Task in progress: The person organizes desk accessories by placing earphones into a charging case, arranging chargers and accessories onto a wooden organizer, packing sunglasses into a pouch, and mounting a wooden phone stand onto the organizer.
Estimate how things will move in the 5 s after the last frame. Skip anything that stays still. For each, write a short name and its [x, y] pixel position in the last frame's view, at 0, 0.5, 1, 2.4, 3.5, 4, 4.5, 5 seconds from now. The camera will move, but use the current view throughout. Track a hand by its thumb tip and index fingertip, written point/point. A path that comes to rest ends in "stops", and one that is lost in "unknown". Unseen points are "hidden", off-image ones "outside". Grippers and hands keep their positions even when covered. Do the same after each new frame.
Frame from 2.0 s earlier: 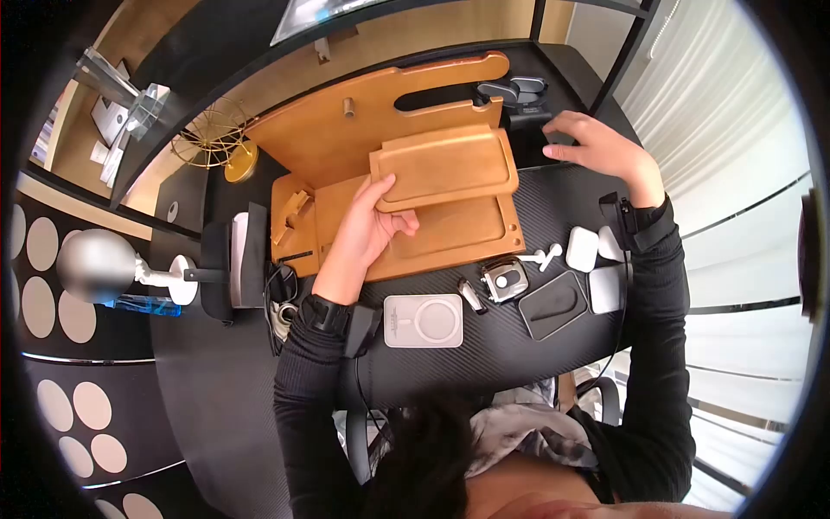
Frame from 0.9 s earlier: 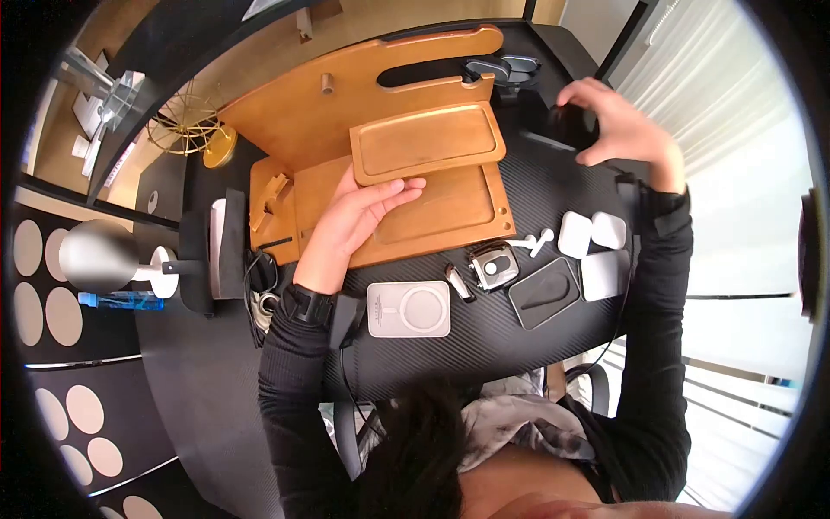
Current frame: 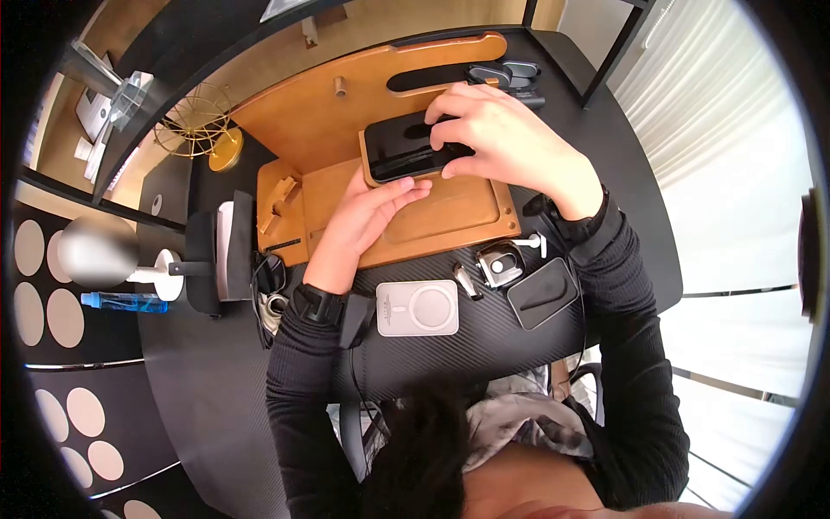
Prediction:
small wooden tray: [428, 156] [435, 160] [436, 159] [443, 170] stops
dark gray smartwatch: [506, 73] [506, 73] [516, 85] [517, 124] stops
white earbud charging case: [573, 231] [573, 231] [573, 231] [573, 231] [573, 231] [549, 213] [490, 241] [471, 244]
white rounded charger: [608, 226] [608, 226] [608, 226] [608, 226] [563, 185] [557, 179] stops
white earbud: [542, 244] [542, 244] [542, 244] [542, 244] [542, 244] [542, 244] [528, 232] [530, 232]
left hand: [405, 179]/[405, 153] [406, 177]/[406, 151] [404, 173]/[401, 148] [420, 178]/[374, 130] [473, 309]/[488, 267] [495, 293]/[498, 232] [484, 268]/[475, 241] [471, 261]/[466, 238]
right hand: [450, 166]/[445, 142] [499, 72]/[509, 68] [522, 136]/[512, 105] [580, 118]/[572, 78] [571, 208]/[565, 176] [545, 240]/[542, 211] [540, 238]/[530, 217] [535, 236]/[522, 223]

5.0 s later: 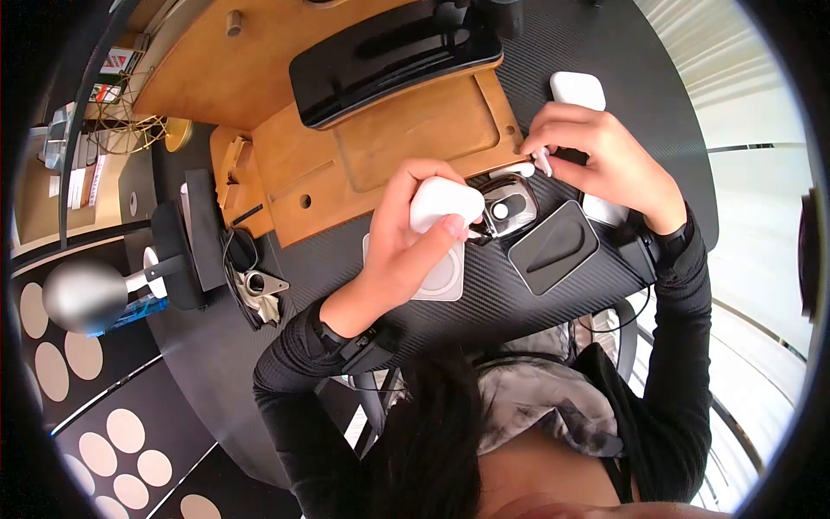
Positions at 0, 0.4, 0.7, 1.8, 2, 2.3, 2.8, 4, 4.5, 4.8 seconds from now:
white earbud charging case: [446, 206] [449, 222] [453, 227] [473, 225] stops
white earbud: [542, 161] [540, 242] [503, 233] hidden hidden hidden hidden hidden hidden hidden
white earbud: [515, 170] [515, 170] [515, 170] [515, 170] [515, 170] [521, 173] [541, 154] [505, 212] hidden hidden
left hand: [459, 214]/[451, 178] [467, 219]/[477, 179] [470, 225]/[486, 190] [456, 242]/[491, 173] [453, 241]/[486, 170] [454, 239]/[486, 168] [458, 239]/[490, 168] [471, 236]/[492, 168] [466, 239]/[495, 175] [463, 240]/[496, 185]
right hand: [549, 165]/[530, 149] [531, 234]/[509, 225] [513, 239]/[511, 213] [536, 170]/[525, 152] [542, 167]/[529, 147] [546, 186]/[530, 169] [553, 164]/[548, 145] [524, 228]/[515, 220] [534, 221]/[516, 214] [577, 115]/[564, 98]

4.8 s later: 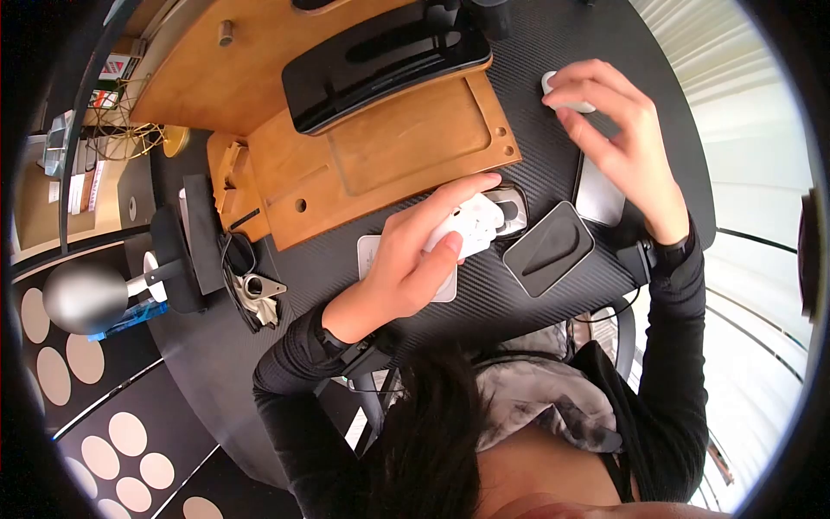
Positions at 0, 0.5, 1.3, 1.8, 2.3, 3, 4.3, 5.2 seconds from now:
white earbud charging case: [468, 226] [463, 223] [447, 178] [443, 158] [466, 139] [438, 128] [374, 139] [340, 127]
white rounded charger: [567, 91] [567, 92] [491, 148] [477, 146] [471, 148] [443, 135] [380, 146] [342, 134]
silver tin lid: [600, 188] [600, 188] [600, 188] [598, 165] [595, 146] [553, 255] [555, 213] [410, 109]
tin base with black insert: [549, 249] [549, 249] [549, 249] [549, 249] [549, 249] [549, 249] [559, 220] [409, 118]
left hand: [455, 242]/[487, 186] [459, 237]/[476, 189] [466, 216]/[427, 133] [459, 196]/[424, 124] [482, 175]/[457, 107] [446, 162]/[426, 94] [385, 174]/[349, 127] [350, 141]/[309, 109]
right hand: [568, 114]/[554, 98] [575, 121]/[555, 76] [506, 183]/[487, 131] [542, 191]/[525, 151] [617, 176]/[590, 116] [591, 263]/[540, 231] [597, 230]/[553, 181] [451, 156]/[426, 122]

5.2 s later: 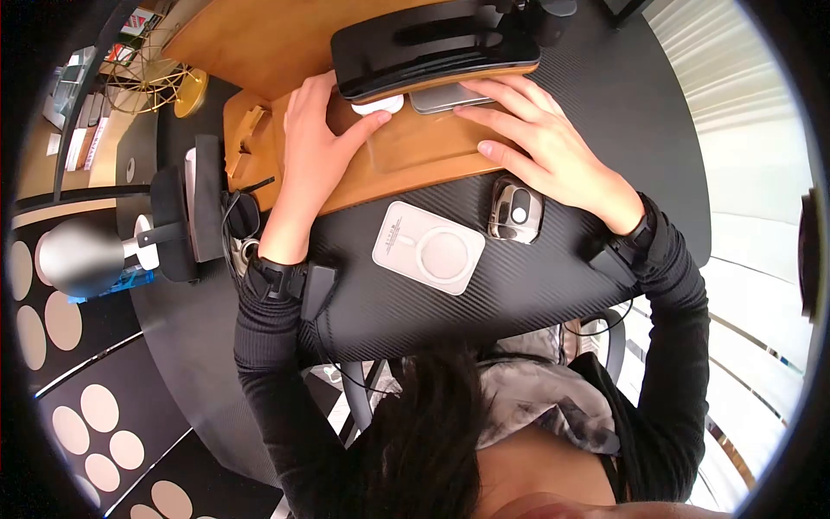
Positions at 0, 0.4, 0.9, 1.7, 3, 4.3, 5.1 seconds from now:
white magnetic power bank: [428, 247] [428, 247] [428, 247] [415, 151] [413, 130] stops
silver and black gadget: [516, 210] [516, 210] [514, 225] [510, 138] [503, 123] stops
black sunglasses with cloth: [240, 234] [240, 234] [240, 234] [240, 234] [240, 234] [251, 222] [351, 283]
left hand: [385, 118]/[346, 80] [371, 122]/[350, 77] [416, 291]/[440, 221] [412, 187]/[410, 154] [345, 200]/[350, 177] [226, 247]/[219, 240] [285, 280]/[309, 255]
right hand: [487, 146]/[466, 111] [489, 143]/[469, 108] [530, 248]/[503, 233] [513, 168]/[499, 127] [523, 157]/[499, 126] [441, 229]/[394, 227] [389, 273]/[373, 261]

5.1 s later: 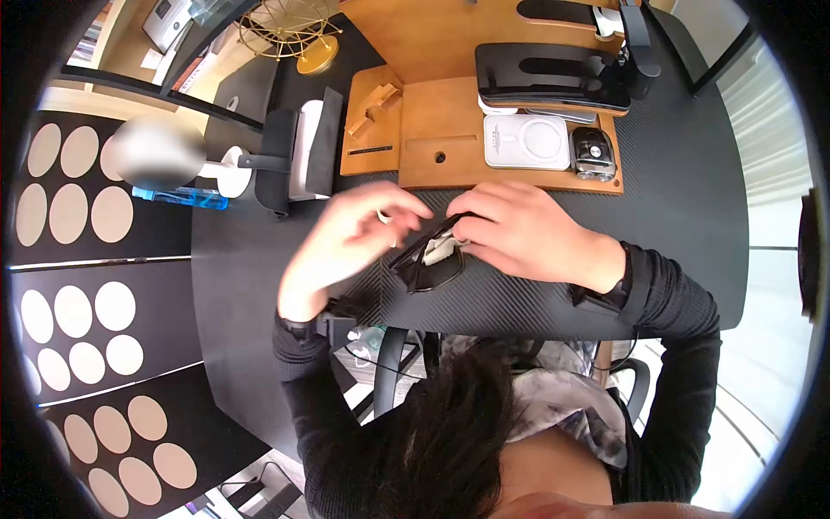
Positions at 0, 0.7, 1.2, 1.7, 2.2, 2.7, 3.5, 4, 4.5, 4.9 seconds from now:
black sunglasses with cloth: [444, 250] [462, 225] [459, 207] [434, 266] [447, 258] [440, 254] [474, 90] [486, 110] hidden hidden
gray glasses case with white lining: [316, 145] [351, 161] [336, 165] [356, 156] [333, 164] stops
black leather glasses pouch: [275, 161] [275, 161] [275, 161] [275, 161] [275, 161] [228, 157] [449, 104] [474, 119] [469, 120] [465, 123]
left hand: [394, 226]/[425, 210] [327, 164]/[319, 156] [306, 167]/[293, 134] [320, 156]/[315, 125] [225, 163]/[219, 150] [235, 165]/[217, 146] [502, 207]/[404, 122] [478, 173]/[453, 117] [477, 181]/[475, 147] [459, 166]/[459, 137]
right hand: [482, 248]/[474, 232] [479, 257]/[477, 247] [470, 245]/[469, 233] [461, 306]/[460, 271] [465, 289]/[467, 271] [461, 291]/[466, 273] [472, 135]/[490, 121] [517, 158]/[516, 146] [511, 181]/[499, 171] [525, 172]/[523, 169]

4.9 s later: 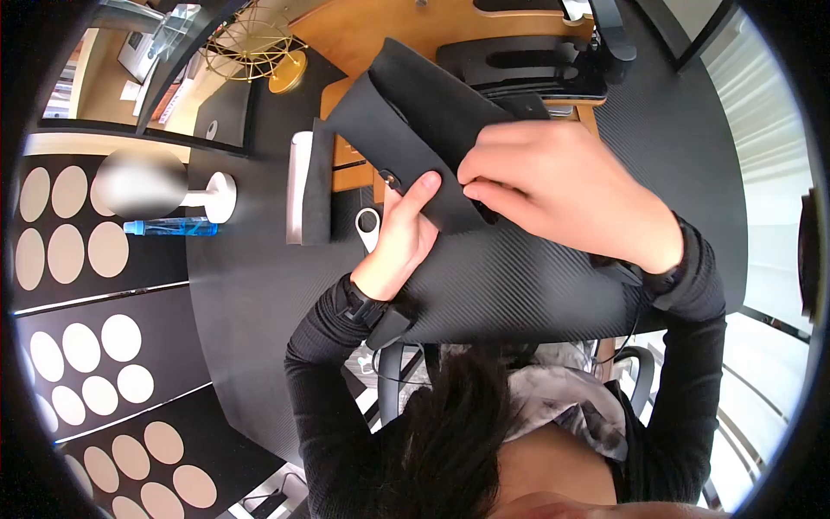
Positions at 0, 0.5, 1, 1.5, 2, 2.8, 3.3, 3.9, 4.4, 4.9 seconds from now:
gray glasses case with white lining: [310, 184] [310, 184] [310, 184] [310, 184] [310, 184] [293, 188] [351, 96] [379, 77] stops
black leather glasses pouch: [428, 134] [444, 171] [449, 163] [452, 166] [444, 172] [376, 61] [339, 29] [335, 23] stops
small wooden stand piece: [357, 124] [357, 124] [357, 124] [357, 124] [357, 124] [357, 124] [345, 133] [333, 141] [346, 163] [347, 150]
left hand: [428, 177]/[428, 146] [434, 182]/[460, 170] [453, 209]/[441, 149] [452, 207]/[441, 143] [431, 200]/[426, 137] [306, 195]/[275, 140] [379, 142]/[355, 92] [323, 166]/[324, 149] [332, 172]/[347, 148] [346, 164]/[342, 143]
right hand: [490, 182]/[488, 180] [463, 212]/[463, 191] [473, 187]/[488, 176] [480, 187]/[495, 176] [478, 149]/[438, 83] [397, 55]/[363, 6] [362, 133]/[310, 84] [391, 91]/[330, 48] stops

